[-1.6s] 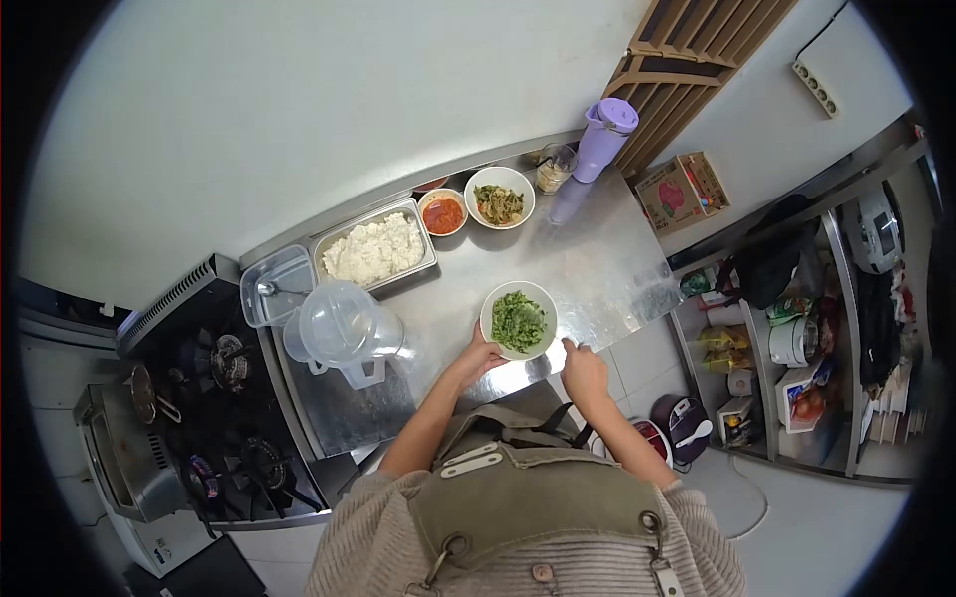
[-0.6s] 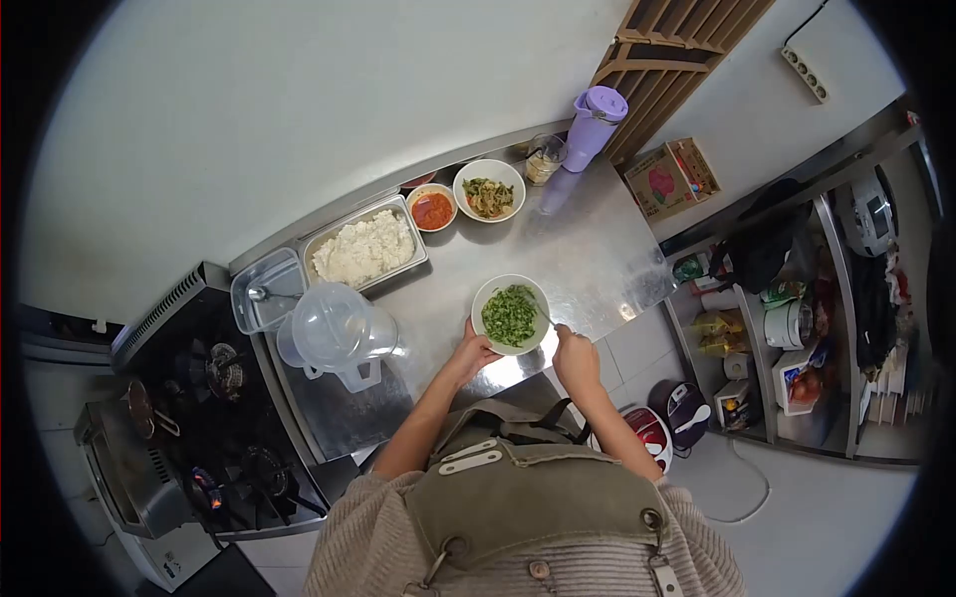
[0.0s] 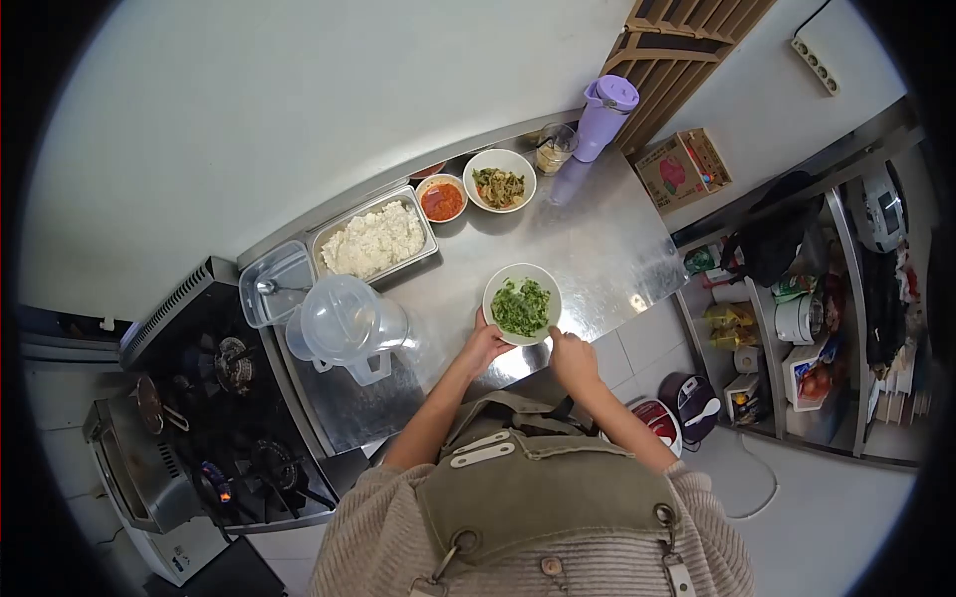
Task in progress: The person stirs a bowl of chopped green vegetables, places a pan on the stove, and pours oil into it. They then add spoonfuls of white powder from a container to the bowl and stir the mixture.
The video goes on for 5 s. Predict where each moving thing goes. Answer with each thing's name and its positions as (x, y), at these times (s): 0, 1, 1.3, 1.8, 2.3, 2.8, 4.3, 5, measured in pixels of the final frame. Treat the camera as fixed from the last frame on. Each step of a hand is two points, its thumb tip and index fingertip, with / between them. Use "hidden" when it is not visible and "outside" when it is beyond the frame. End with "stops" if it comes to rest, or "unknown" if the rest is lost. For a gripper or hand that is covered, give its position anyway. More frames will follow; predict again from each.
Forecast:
metal spoon: (544, 319) (542, 334) (556, 312) (554, 317) (563, 306) (543, 335) (538, 343) (545, 328)
right hand: (561, 344)/(555, 326) (564, 342)/(557, 338) (574, 338)/(574, 323) (573, 344)/(571, 326) (584, 335)/(578, 319) (560, 342)/(558, 344) (558, 368)/(555, 350) (560, 343)/(554, 344)

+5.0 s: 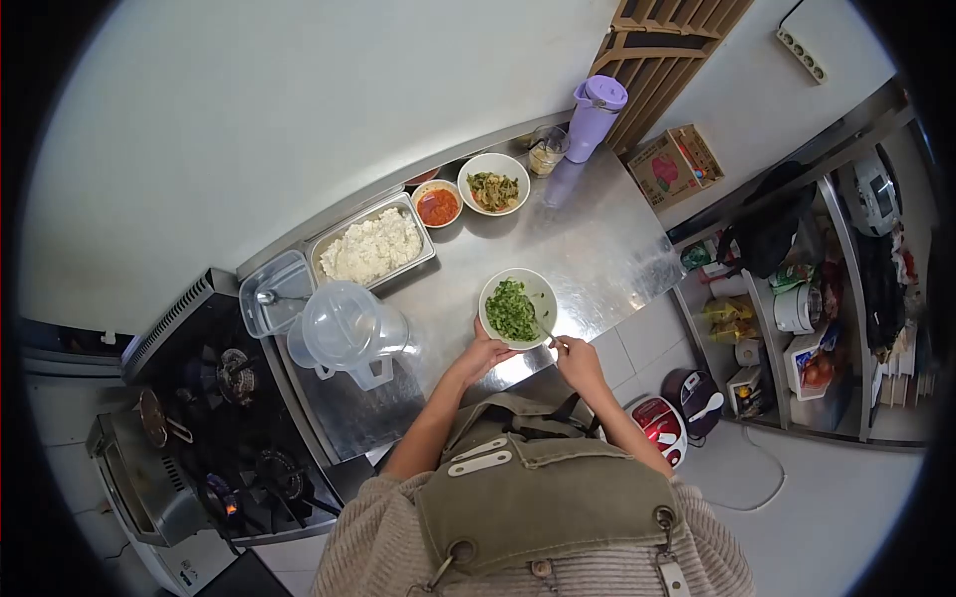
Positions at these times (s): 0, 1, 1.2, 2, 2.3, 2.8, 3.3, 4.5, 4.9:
left hand: (506, 344)/(490, 308) (506, 344)/(491, 308) (507, 343)/(492, 307) (510, 342)/(491, 305) (509, 341)/(491, 305) (499, 331)/(496, 288) (501, 337)/(494, 295) stops
right hand: (560, 341)/(554, 343) (554, 348)/(549, 345) (562, 331)/(557, 335) (567, 342)/(566, 340) (569, 339)/(566, 339) (579, 328)/(567, 316) (568, 337)/(565, 334) (586, 354)/(585, 348) (588, 356)/(585, 350)

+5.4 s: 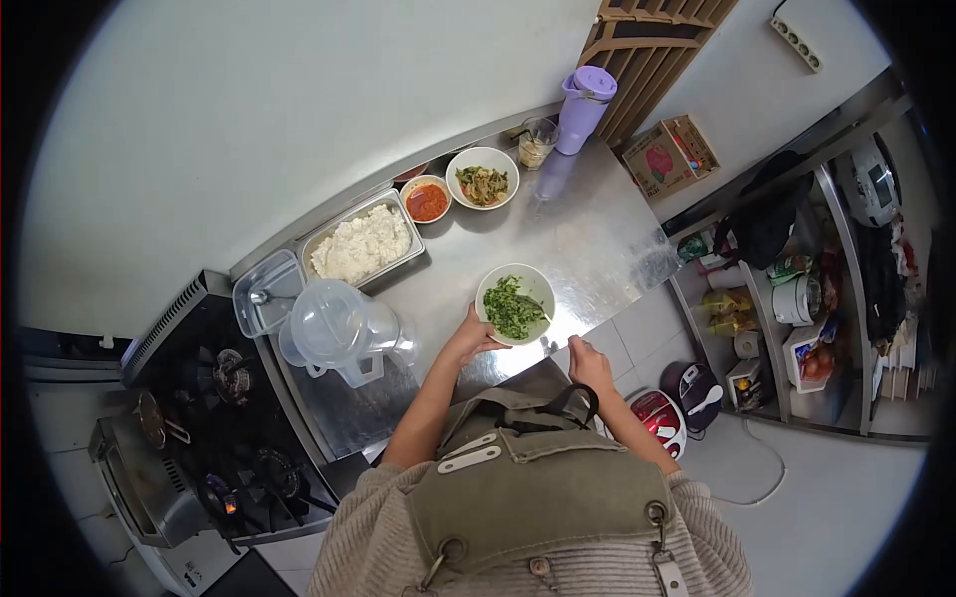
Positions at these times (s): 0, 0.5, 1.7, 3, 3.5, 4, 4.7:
metal spoon: (550, 321) (534, 317) (548, 313) (544, 334) (551, 306) (543, 292) (554, 297)
right hand: (573, 346)/(573, 341) (554, 342)/(557, 339) (566, 335)/(568, 326) (566, 358)/(564, 345) (572, 316)/(576, 319) (564, 291)/(565, 292) (578, 310)/(579, 312)

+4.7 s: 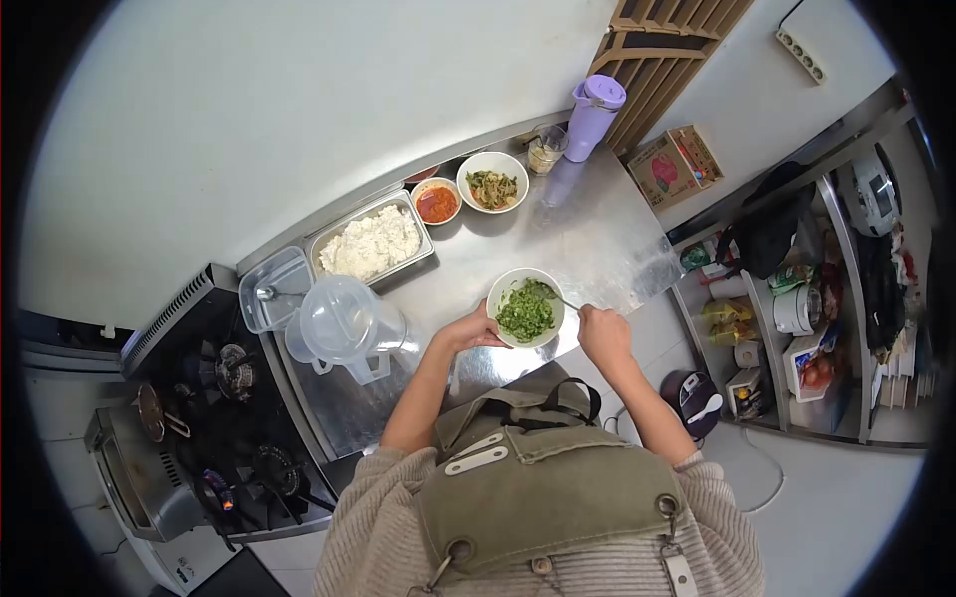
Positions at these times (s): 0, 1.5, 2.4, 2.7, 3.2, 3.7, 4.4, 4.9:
metal spoon: (562, 300) (550, 333) (554, 335) (552, 340) (552, 331) (550, 334) (566, 305) (566, 313)
right hand: (585, 313)/(586, 316) (565, 341)/(568, 342) (571, 350)/(574, 346) (571, 358)/(572, 350) (570, 349)/(571, 341) (565, 352)/(566, 346) (586, 326)/(587, 322) (582, 337)/(584, 332)

